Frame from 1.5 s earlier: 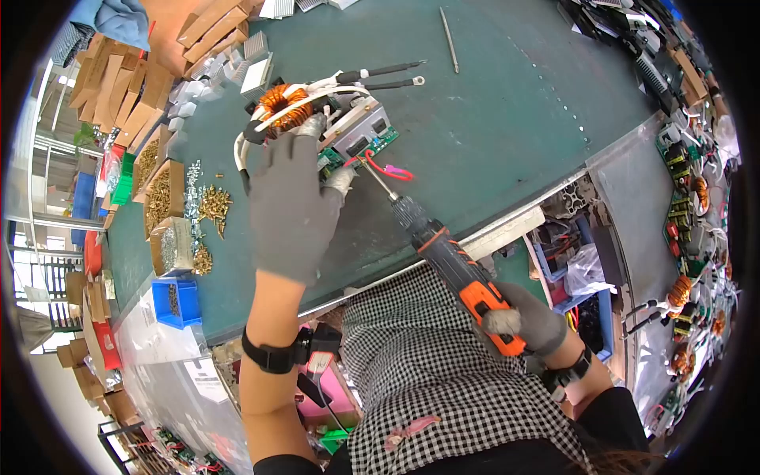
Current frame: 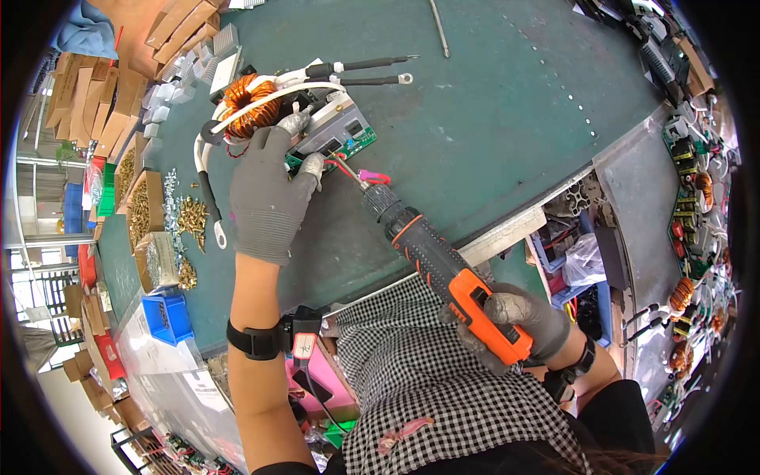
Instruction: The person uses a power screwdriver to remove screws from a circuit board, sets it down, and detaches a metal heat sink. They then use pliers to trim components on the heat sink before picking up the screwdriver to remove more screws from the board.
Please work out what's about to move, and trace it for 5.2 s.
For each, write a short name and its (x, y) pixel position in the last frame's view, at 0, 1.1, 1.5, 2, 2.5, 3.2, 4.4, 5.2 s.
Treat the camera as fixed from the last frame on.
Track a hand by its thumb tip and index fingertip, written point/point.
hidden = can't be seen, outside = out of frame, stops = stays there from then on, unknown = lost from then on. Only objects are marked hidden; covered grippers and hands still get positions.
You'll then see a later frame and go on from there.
orange and black power screwdriver: (442, 268) (416, 281) stops
right hand: (497, 306)/(458, 319) (430, 356)/(423, 327) (421, 365)/(418, 323) (407, 355)/(408, 305) (414, 351)/(413, 306) (416, 350)/(414, 308) (414, 354)/(412, 319) (411, 342)/(418, 288)

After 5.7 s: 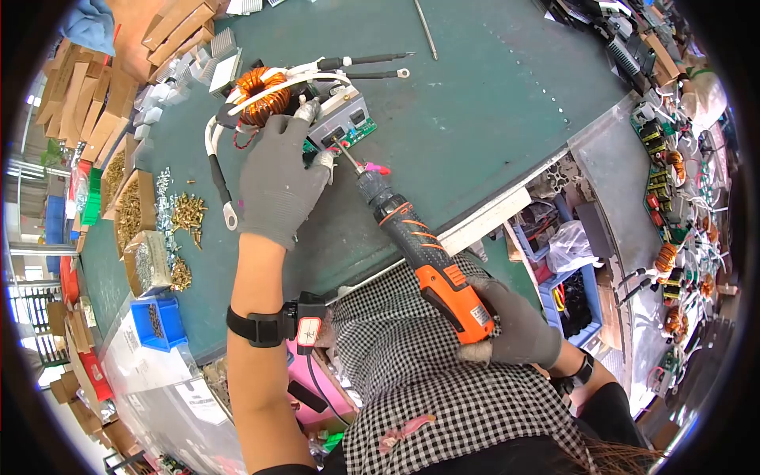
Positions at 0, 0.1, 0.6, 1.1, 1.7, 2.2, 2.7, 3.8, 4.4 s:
orange and black power screwdriver: (427, 256) (428, 255) (415, 259) (424, 253) (439, 266) (440, 297) (437, 299) (469, 233) (471, 235)
left hand: (325, 154)/(312, 106) (324, 155)/(311, 107) (324, 145)/(312, 107) (324, 146)/(310, 105) (314, 144)/(307, 105) (271, 222)/(298, 203) (240, 247)/(264, 218) (355, 185)/(327, 142) (349, 164)/(325, 134)
right hand: (461, 358)/(468, 286) (460, 357)/(469, 284) (445, 297)/(426, 310) (449, 291)/(431, 295) (470, 321)/(460, 315) (484, 358)/(459, 322) (483, 366)/(452, 320) (494, 284)/(479, 270) (493, 289)/(478, 270)

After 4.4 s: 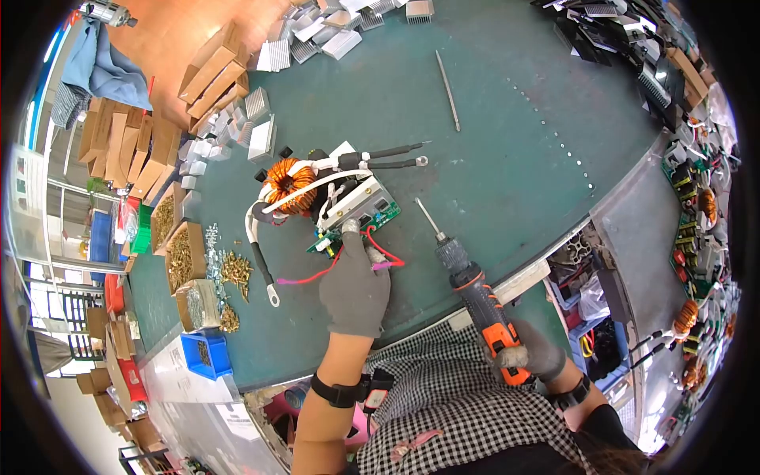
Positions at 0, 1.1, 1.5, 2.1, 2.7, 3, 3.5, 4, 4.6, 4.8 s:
orange and black power screwdriver: (484, 309) (485, 308) (501, 183) (529, 165) (529, 165) (529, 165) (529, 165) (529, 165) (529, 165) (491, 176)
green circuit board with copper coil and wires: (332, 202) (332, 202) (332, 202) (331, 196) (331, 197) (331, 198) (330, 200) (328, 196) (342, 259) (342, 272)
left hand: (373, 251)/(350, 224) (379, 271)/(370, 257) (333, 255)/(308, 220) (339, 247)/(317, 211) (339, 248)/(317, 212) (340, 249)/(317, 212) (344, 250)/(319, 213) (346, 230)/(324, 199) (262, 252)/(291, 250) (267, 271)/(296, 271)
right hand: (492, 365)/(486, 342) (502, 359)/(489, 342) (502, 257)/(519, 209) (391, 254)/(368, 221) (397, 255)/(378, 228) (448, 263)/(437, 216) (521, 217)/(534, 174) (526, 217)/(542, 170) (548, 174)/(529, 137) (509, 173)/(478, 152)

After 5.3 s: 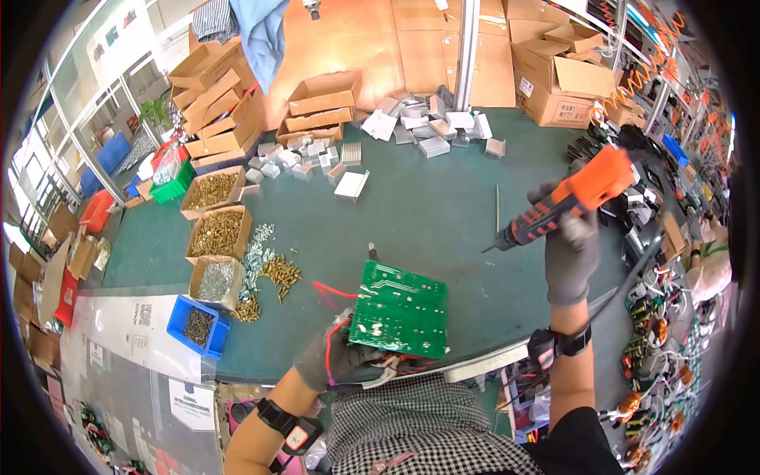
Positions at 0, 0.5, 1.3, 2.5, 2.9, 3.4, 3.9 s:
orange and black power screwdriver: (560, 204) (460, 173) (423, 165) (387, 166) (391, 167) (436, 151) (473, 166)
green circuit board with copper coil and wires: (399, 311) (417, 317) (418, 316) (415, 316) (414, 315) (419, 312) (421, 314)
left hand: (347, 309)/(372, 313) (370, 323)/(392, 329) (371, 320)/(399, 324) (391, 344)/(398, 333) (393, 341)/(399, 329) (352, 324)/(355, 324) (402, 274)/(399, 264)
right hand: (568, 219)/(563, 181) (441, 158)/(450, 137) (402, 155)/(401, 137) (364, 148)/(375, 133) (372, 160)/(372, 137) (427, 120)/(428, 115) (453, 157)/(462, 132)

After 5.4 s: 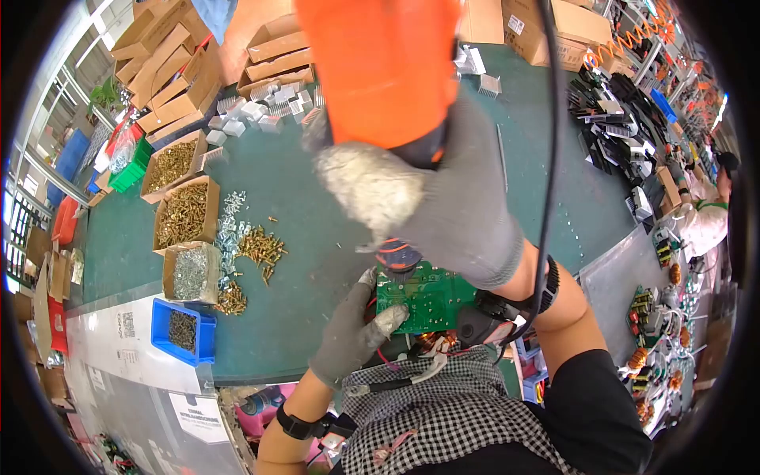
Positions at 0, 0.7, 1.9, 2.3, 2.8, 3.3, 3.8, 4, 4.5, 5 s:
orange and black power screwdriver: (389, 125) (333, 127) (563, 181) (550, 247) (533, 258) (534, 240) stops
green circuit board with copper coil and wires: (425, 302) (420, 306) (430, 285) (466, 277) (482, 259) (452, 282) (447, 276) (446, 285) (448, 307) (452, 309)
silver metal heat sink: hidden hidden hidden hidden (509, 255) (491, 293) (485, 286) (492, 297) (489, 315) (484, 317)
left hand: (408, 312)/(388, 272) (406, 309)/(386, 277) (405, 321)/(378, 294) (457, 283)/(432, 246) (455, 312)/(487, 282) (467, 332)/(476, 319) (467, 323)/(475, 317) (480, 341)/(475, 331) (479, 348)/(447, 297) (482, 369)/(425, 279)
right hand: (321, 158)/(338, 88) (288, 193)/(304, 120) (538, 194)/(551, 157) (541, 261)/(556, 233) (550, 272)/(554, 248) (477, 270)/(491, 244) (467, 262)/(477, 239) (489, 272)/(490, 236) (489, 313)/(487, 293) (489, 307)/(472, 290)

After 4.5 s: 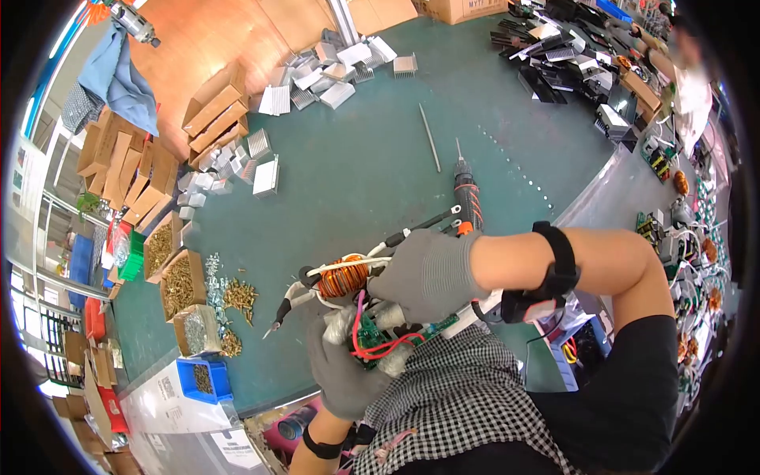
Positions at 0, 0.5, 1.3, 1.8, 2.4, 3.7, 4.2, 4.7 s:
green circuit board with copper coil and wires: (374, 315) (375, 315) (356, 330) (362, 304) (358, 305) (357, 278) (352, 287) (363, 294)
silver metal heat sink: (410, 316) (408, 318) (386, 336) (401, 320) (390, 322) (426, 244) (431, 276) (445, 280)
left hand: (409, 350)/(350, 310) (412, 371)/(319, 300) (394, 376)/(311, 299) (403, 347)/(403, 333) (394, 345)/(404, 342) (396, 325)/(388, 307) (386, 338)/(375, 317) (368, 328)/(345, 286)
right hand: (404, 315)/(407, 293) (409, 307)/(392, 294) (380, 321)/(391, 307) (367, 304)/(386, 293) (408, 312)/(389, 292) (403, 213)/(406, 202) (408, 234)/(395, 231) (428, 245)/(414, 237)

